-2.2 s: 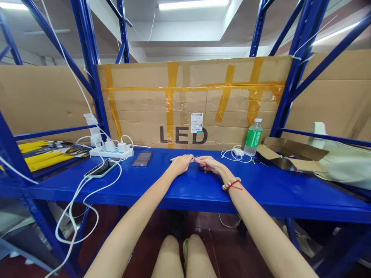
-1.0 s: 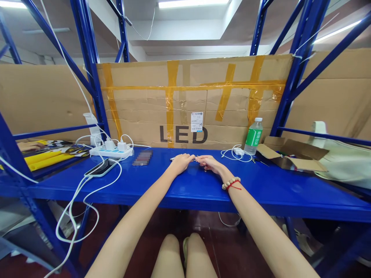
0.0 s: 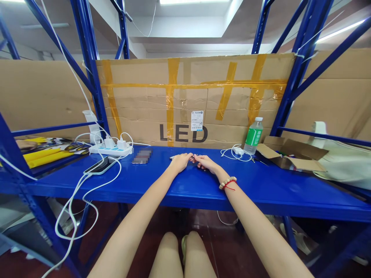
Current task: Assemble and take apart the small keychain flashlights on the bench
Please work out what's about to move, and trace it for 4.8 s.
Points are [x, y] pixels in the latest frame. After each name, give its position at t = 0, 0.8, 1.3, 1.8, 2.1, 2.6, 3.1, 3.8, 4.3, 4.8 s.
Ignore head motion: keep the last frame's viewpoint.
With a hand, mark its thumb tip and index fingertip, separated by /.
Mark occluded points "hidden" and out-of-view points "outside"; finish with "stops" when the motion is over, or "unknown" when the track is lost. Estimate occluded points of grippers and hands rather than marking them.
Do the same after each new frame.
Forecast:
right hand: [192, 154]/[191, 161] [192, 155]/[194, 159] [192, 156]/[194, 158] stops

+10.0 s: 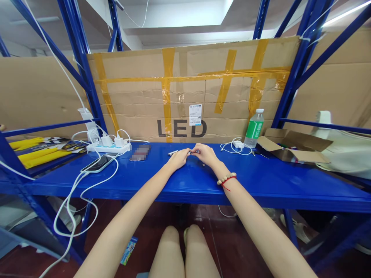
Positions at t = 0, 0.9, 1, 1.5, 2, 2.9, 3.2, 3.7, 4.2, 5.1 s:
left hand: [190, 154]/[193, 154] [191, 158]/[193, 158] [191, 157]/[193, 157] [190, 154]/[192, 155] [191, 153]/[193, 153] [191, 153]/[193, 154] [191, 152]/[194, 152] [189, 151]/[193, 150] [190, 151]/[193, 149] [189, 147]/[192, 144]
right hand: [192, 154]/[191, 154] [194, 157]/[194, 157] [193, 156]/[194, 156] [190, 151]/[191, 154] [190, 151]/[192, 153] [190, 150]/[192, 153] [191, 150]/[194, 154] [190, 149]/[196, 153] [190, 147]/[198, 153] [192, 144]/[192, 145]

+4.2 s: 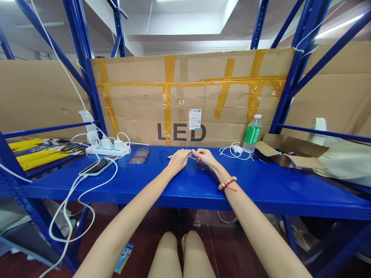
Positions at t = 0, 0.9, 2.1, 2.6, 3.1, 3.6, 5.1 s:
right hand: [189, 151]/[197, 157] [192, 148]/[192, 149] [191, 156]/[193, 156] [191, 157]/[195, 158] [190, 157]/[194, 159] [190, 156]/[194, 159] [193, 147]/[195, 156]

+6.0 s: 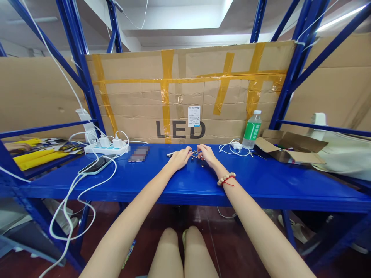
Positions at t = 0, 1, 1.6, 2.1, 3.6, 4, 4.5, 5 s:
right hand: [196, 144]/[199, 150] [191, 161]/[191, 159] [189, 155]/[194, 156] [193, 154]/[192, 153] [194, 154]/[193, 152] [193, 153]/[191, 152] stops

